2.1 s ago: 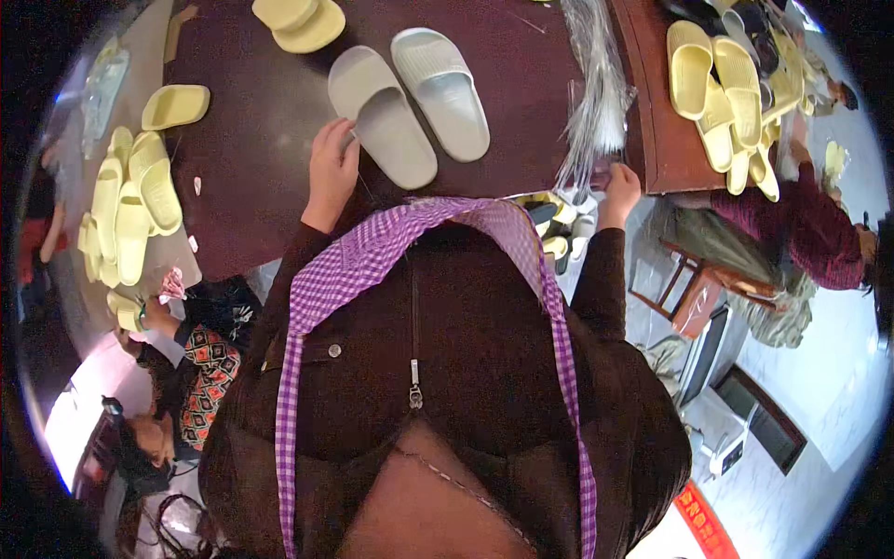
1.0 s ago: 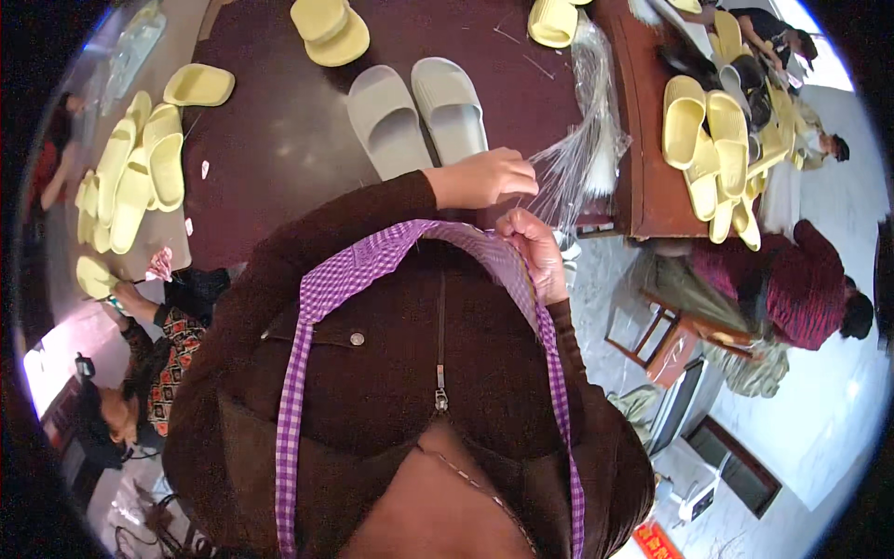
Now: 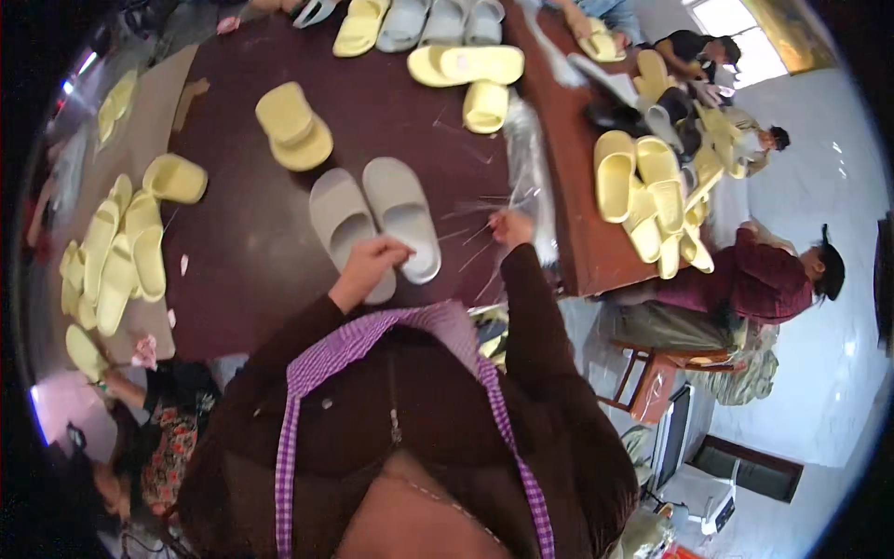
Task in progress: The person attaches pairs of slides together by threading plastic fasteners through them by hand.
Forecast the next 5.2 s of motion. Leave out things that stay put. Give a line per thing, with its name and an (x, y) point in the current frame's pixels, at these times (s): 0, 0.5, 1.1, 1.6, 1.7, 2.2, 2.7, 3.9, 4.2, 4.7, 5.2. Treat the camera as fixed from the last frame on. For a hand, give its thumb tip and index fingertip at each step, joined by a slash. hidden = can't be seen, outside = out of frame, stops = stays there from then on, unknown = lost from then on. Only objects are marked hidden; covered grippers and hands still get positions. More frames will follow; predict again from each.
gray slide: (345, 226) (345, 226) (345, 226) (345, 226) (345, 226) (345, 226) (345, 226) (341, 232) (339, 233) (339, 248) (327, 256)
gray slide: (402, 218) (402, 218) (402, 218) (402, 218) (402, 218) (402, 218) (397, 216) (391, 219) (390, 227) (367, 253) (354, 246)
thin clear plastic fastener: hidden hidden (379, 215) (437, 200) (436, 219) (429, 297) (407, 246) hidden hidden (356, 183) (365, 176)
left hand: (401, 253)/(406, 256) (344, 223)/(352, 223) (371, 213)/(378, 213) (416, 257)/(423, 255) (410, 255)/(419, 253) (397, 300)/(396, 298) (386, 267)/(386, 266) (371, 240)/(370, 236) (369, 243)/(369, 235) (355, 200)/(357, 189) (353, 188)/(360, 186)
right hand: (502, 209)/(496, 214) (504, 208)/(501, 212) (432, 231)/(429, 222) (437, 203)/(434, 204) (449, 191)/(445, 192) (451, 273)/(454, 277) (416, 223)/(420, 230) (394, 152)/(397, 149) (350, 171)/(351, 170) (364, 184)/(360, 183) (381, 178)/(376, 174)

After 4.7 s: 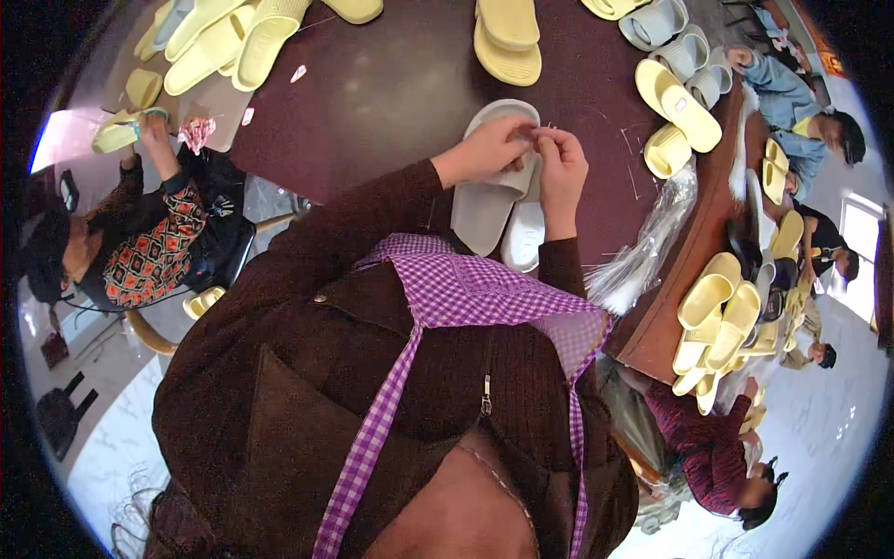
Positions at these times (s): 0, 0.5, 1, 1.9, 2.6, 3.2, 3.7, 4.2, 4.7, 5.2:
gray slide: (493, 182) (498, 193) (498, 209) (465, 190) (500, 183) (697, 262) (725, 299) (705, 249) stops
gray slide: (528, 217) (553, 230) (547, 263) (500, 212) (561, 190) (740, 276) (757, 333) (743, 261) stops
yellow slide: (508, 60) (508, 60) (508, 60) (508, 60) (508, 60) (520, 63) (524, 52) (538, 157) (508, 187) (518, 203)
yellow slide: (508, 22) (508, 22) (508, 22) (508, 22) (508, 22) (530, 19) (544, 16) (590, 101) (568, 130) (573, 168)
yellow slide: (267, 43) (267, 43) (267, 43) (267, 43) (272, 27) (447, 96) stops
nested pair of yellow slides: hidden hidden hidden hidden hidden (128, 70) (128, 70) (128, 70) (128, 70) (364, 205)
thin clear plastic fastener: (539, 131) (566, 142) (559, 158) (528, 123) (535, 126) hidden hidden hidden hidden hidden
left hand: (527, 145)/(534, 136) (548, 142)/(552, 144) (551, 156)/(555, 158) (518, 144)/(522, 124) (313, 19)/(306, 6) (522, 99)/(520, 62) (526, 52)/(505, 18) (513, 140)/(524, 123) (483, 168)/(500, 161) (394, 201)/(389, 162)
right hand: (547, 139)/(542, 134) (578, 156)/(576, 148) (562, 171)/(564, 165) (564, 181)/(570, 174) (528, 189)/(537, 195) (718, 279)/(714, 291) (729, 269)/(732, 263) (576, 169)/(560, 155) (532, 207)/(563, 180) (532, 224)/(549, 204)

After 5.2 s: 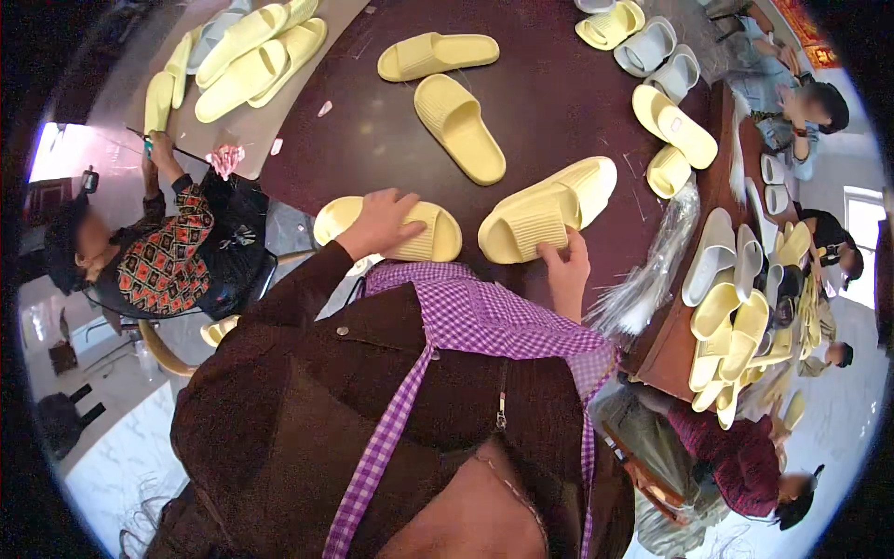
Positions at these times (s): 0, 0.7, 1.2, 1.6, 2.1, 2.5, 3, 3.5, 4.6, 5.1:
yellow slide: (531, 226) (534, 236) (543, 242) (548, 193) (526, 211) (502, 218) (520, 204) (495, 179) (471, 183) (499, 174)
yellow slide: (580, 191) (588, 202) (596, 220) (598, 184) (584, 200) (566, 221) (611, 227) (583, 205) stops
nested pair of yellow slides: (388, 231) (397, 192) (445, 94) (515, 106) (515, 93) stops
left hand: (415, 230)/(409, 194) (390, 171)/(396, 162) (429, 75)/(423, 64) (496, 106)/(493, 78) (482, 201)/(490, 182) (459, 212)/(473, 187) (467, 179)/(489, 157) (512, 123)/(530, 102) (433, 172)/(437, 137) (462, 168)/(463, 135)
right hand: (545, 248)/(560, 228) (549, 255)/(564, 240) (555, 263)/(573, 248) (563, 203)/(575, 210) (536, 225)/(552, 230) (583, 248)/(578, 245) (626, 257)/(623, 250) (674, 237)/(673, 229) (622, 276)/(624, 266) (625, 281)/(628, 267)

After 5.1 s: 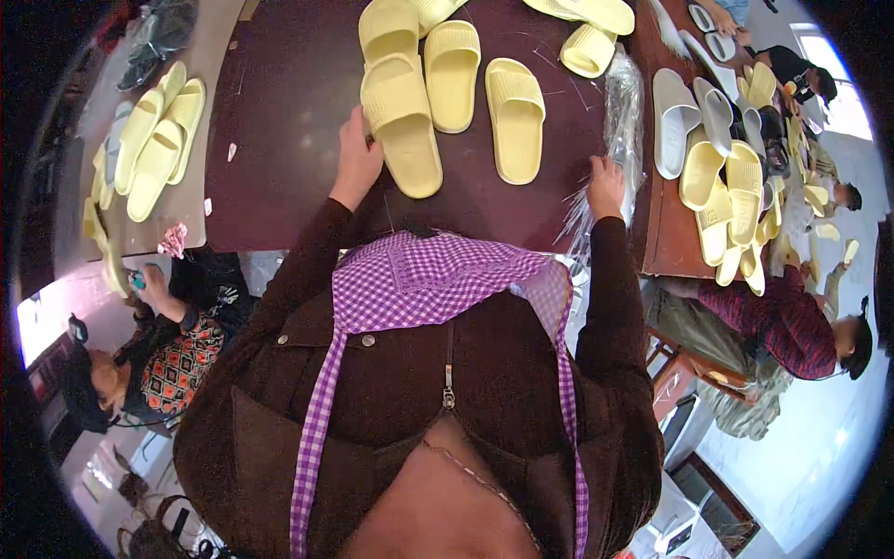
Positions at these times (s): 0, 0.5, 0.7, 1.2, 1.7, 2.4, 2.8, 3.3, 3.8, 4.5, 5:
yellow slide: (401, 126) (423, 126) stops
thin clear plastic fastener: hidden hidden hidden hidden hidden hidden (742, 265) (527, 173) (482, 208) (524, 105) (544, 55)
left hand: (374, 137)/(361, 106) (360, 152)/(344, 125) (331, 101)/(296, 55) unknown
right hand: (595, 174)/(593, 159) (595, 170)/(598, 161) (601, 167)/(600, 161) (594, 176)/(600, 163) (591, 164)/(588, 155) (673, 172)/(676, 165) (714, 233)/(718, 222) (633, 166)/(640, 159) (553, 139)/(549, 132) (527, 117)/(526, 114) (556, 83)/(555, 80)

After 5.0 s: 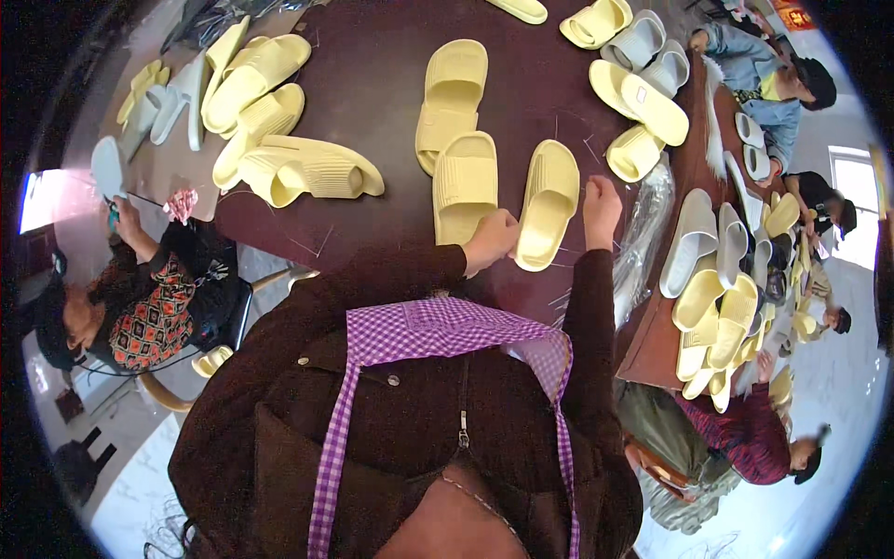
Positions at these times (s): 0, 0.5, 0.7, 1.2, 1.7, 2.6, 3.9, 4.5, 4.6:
yellow slide: (465, 189) (465, 189) (465, 189) (459, 198) (456, 205) (459, 206) (465, 207) (453, 212) (452, 213)
yellow slide: (546, 204) (542, 210) (536, 209) (516, 227) (511, 241) (518, 254) stops
thin clear plastic fastener: (591, 151) (558, 140) (553, 128) (520, 134) (482, 136) (529, 156) (493, 147) (493, 156) (492, 156)
left hand: (519, 228)/(515, 234) (516, 232)/(510, 232) (507, 246)/(503, 245) (465, 253)/(463, 248) (473, 232)/(478, 224) (467, 261)/(470, 254) (480, 225)/(485, 215) (459, 239)/(466, 231) (457, 239)/(464, 231)
right hand: (593, 182)/(593, 178) (556, 150)/(564, 155) (555, 149)/(556, 150) (527, 150)/(528, 150) (497, 151)/(497, 151) (528, 170)/(526, 169) (504, 164)/(507, 161) (499, 172)/(499, 171) (499, 171)/(499, 170)

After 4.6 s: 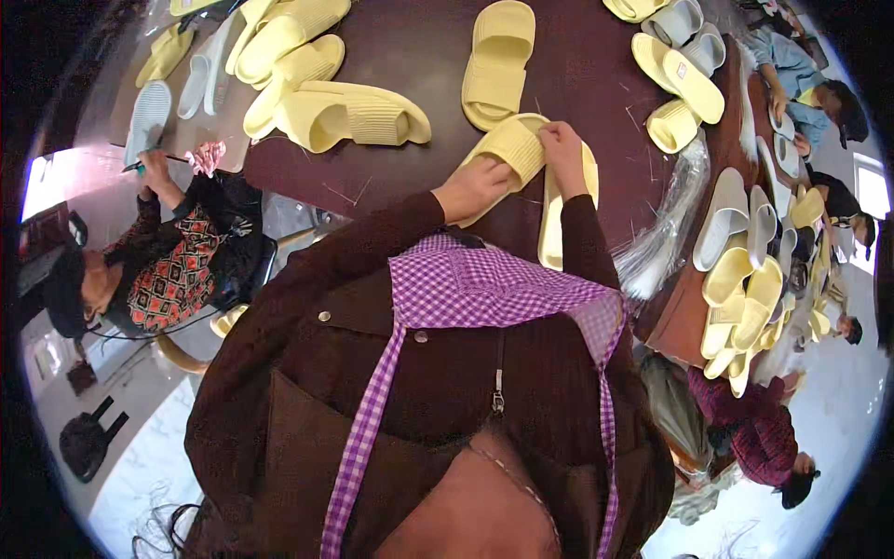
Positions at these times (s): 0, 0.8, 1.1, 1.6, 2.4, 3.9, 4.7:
yellow slide: (501, 164) (501, 168) (500, 167) (516, 166) (503, 181) stops
thin clear plastic fastener: (538, 115) (540, 119) (538, 118) (577, 116) (576, 130) (548, 155) (559, 146)
left hand: (500, 193)/(508, 186) (519, 180)/(525, 179) (520, 183)/(525, 184) (519, 179)/(521, 174) (546, 143)/(544, 146) (540, 151)/(539, 158) (554, 148)/(547, 156)
right hand: (542, 131)/(542, 130) (543, 136)/(542, 131) (544, 132)/(543, 127) (579, 132)/(579, 127) (575, 146)/(571, 140) (557, 163)/(555, 155) (568, 150)/(567, 144)

